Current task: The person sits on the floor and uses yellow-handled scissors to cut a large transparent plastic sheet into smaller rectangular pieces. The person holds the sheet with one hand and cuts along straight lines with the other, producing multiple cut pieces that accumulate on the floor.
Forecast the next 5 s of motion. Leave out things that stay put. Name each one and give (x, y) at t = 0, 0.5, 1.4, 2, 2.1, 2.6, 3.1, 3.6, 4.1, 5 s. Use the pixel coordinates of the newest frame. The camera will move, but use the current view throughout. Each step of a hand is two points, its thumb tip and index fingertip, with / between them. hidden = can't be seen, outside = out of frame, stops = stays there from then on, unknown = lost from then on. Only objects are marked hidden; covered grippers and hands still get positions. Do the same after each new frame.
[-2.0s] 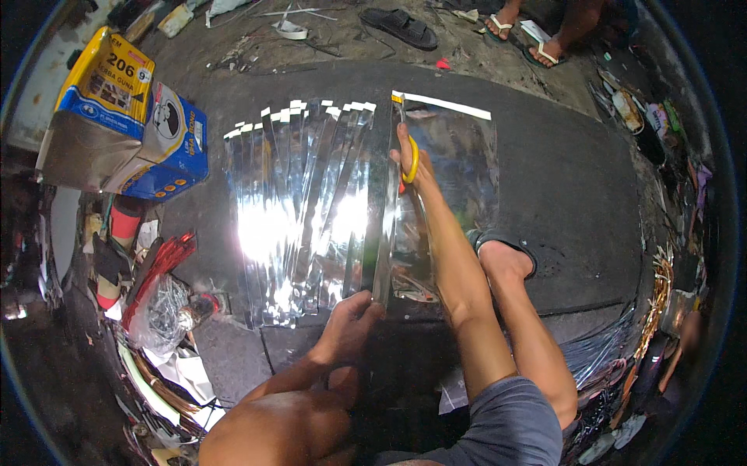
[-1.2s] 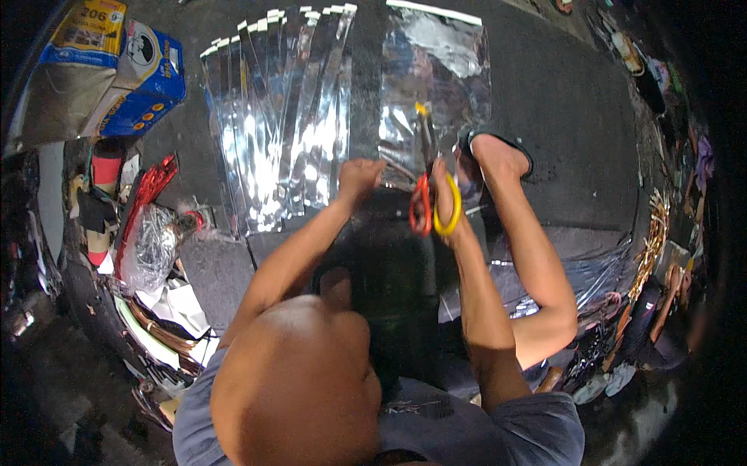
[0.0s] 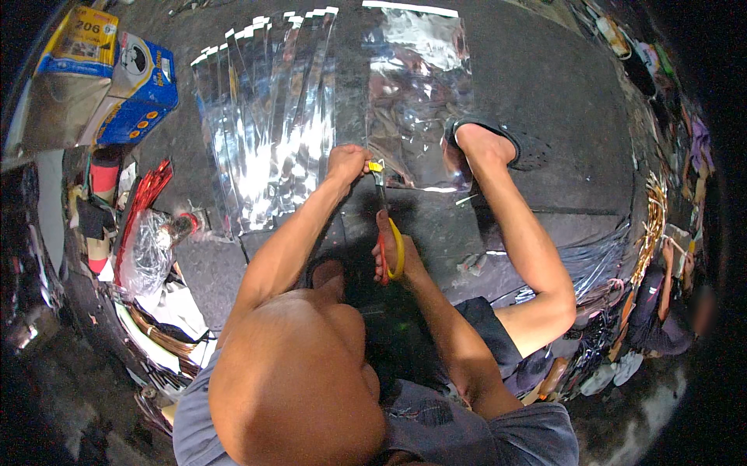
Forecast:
yellow and red handled scissors: (388, 227) (392, 231) (387, 219) (385, 168) (384, 159) (383, 78) (376, 29) (379, 15) (418, 112) (403, 226)
narrow shiny plastic strip: hidden hidden hidden hidden hidden (371, 104) (351, 92) (348, 94) (325, 97) (325, 97)
left hand: (369, 155)/(368, 158) (369, 155)/(368, 156) (378, 175)/(381, 181) (378, 172)/(383, 178) (378, 169)/(381, 177) (380, 171)/(380, 181) (347, 182)/(347, 197) (324, 196)/(322, 215) (372, 166)/(366, 175) (385, 157)/(382, 164)
right hand: (383, 223)/(378, 251) (384, 232)/(384, 257) (388, 210)/(381, 244) (373, 167)/(375, 177) (371, 159)/(374, 166) (374, 70)/(380, 79) (375, 9)/(370, 40) outside/(372, 30) (427, 86)/(410, 128) (399, 221)/(394, 249)

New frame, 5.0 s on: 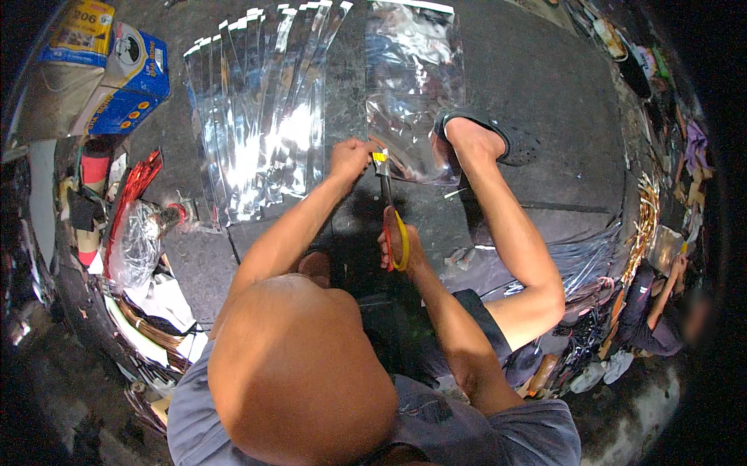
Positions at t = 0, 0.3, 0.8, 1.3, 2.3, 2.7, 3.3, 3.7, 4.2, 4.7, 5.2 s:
yellow and red handled scissors: (391, 218) (389, 216) (389, 210) (388, 177) (384, 59) (383, 21) (428, 104) (396, 240) (402, 219) (399, 211) (400, 201)
large shiny plastic sheet: (416, 90) (416, 89) (416, 86) (416, 82) (419, 53) (416, 44) (422, 80) (422, 89) stops
narrow shiny plastic strip: hidden hidden hidden hidden (374, 95) (365, 86) (334, 86) stops
left hand: (374, 149)/(371, 156) (379, 168)/(378, 179) (379, 169)/(380, 180) (380, 168)/(388, 172) (385, 168)/(381, 186) (364, 171)/(364, 187) (376, 155)/(373, 169) (386, 150)/(383, 152) (389, 147)/(382, 155) (390, 165)/(391, 174) (389, 167)/(392, 177)
right hand: (387, 213)/(382, 241) (386, 214)/(377, 238) (387, 200)/(385, 236) (383, 171)/(377, 200) (377, 45)/(378, 62) (382, 4)/(371, 33) (435, 82)/(418, 113) (399, 232)/(388, 268) (400, 210)/(393, 244) (399, 204)/(391, 240) (396, 193)/(393, 226)

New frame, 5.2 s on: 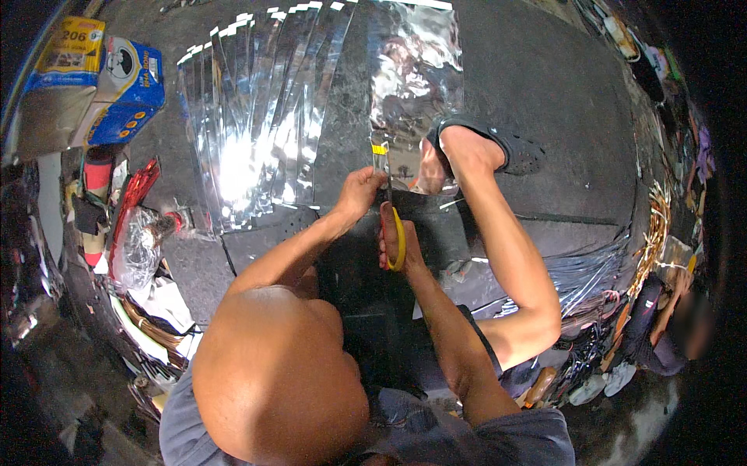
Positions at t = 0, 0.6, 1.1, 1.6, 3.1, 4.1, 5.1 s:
yellow and red handled scissors: (391, 213) (392, 157) (388, 73) (385, 21) (405, 232) (403, 213) (406, 105)
large shiny plastic sheet: (417, 92) (416, 79) (418, 65) (417, 65) (423, 92) (422, 94) (424, 79)
narrow shiny plastic strip: hidden hidden (376, 95) (365, 86) (341, 94) stops
left hand: (382, 175)/(385, 186) (383, 172)/(389, 183) (384, 174)/(379, 190) (361, 185)/(358, 202) (395, 170)/(390, 179) (394, 178)/(395, 188) (401, 177)/(395, 195)
right hand: (386, 205)/(384, 238) (376, 160)/(382, 149) (387, 58)/(382, 97) outside/(380, 7) (400, 222)/(393, 252) (405, 203)/(395, 237) (401, 87)/(394, 123)

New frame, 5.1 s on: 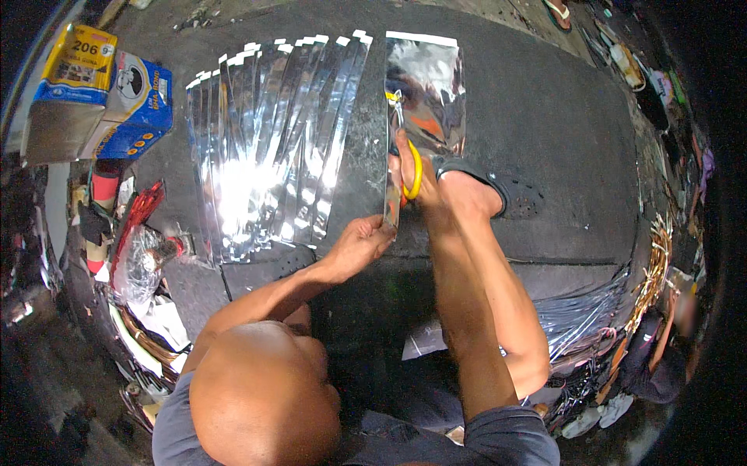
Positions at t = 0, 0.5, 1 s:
yellow and red handled scissors: (406, 149) (401, 65) (406, 58)
narrow shiny plastic strip: (391, 146) (384, 131) (353, 129)
left hand: (395, 226)/(388, 243) (378, 237)/(373, 252) (335, 229)/(336, 241)
right hand: (400, 132)/(393, 167) (390, 49)/(393, 69) (406, 34)/(402, 70)

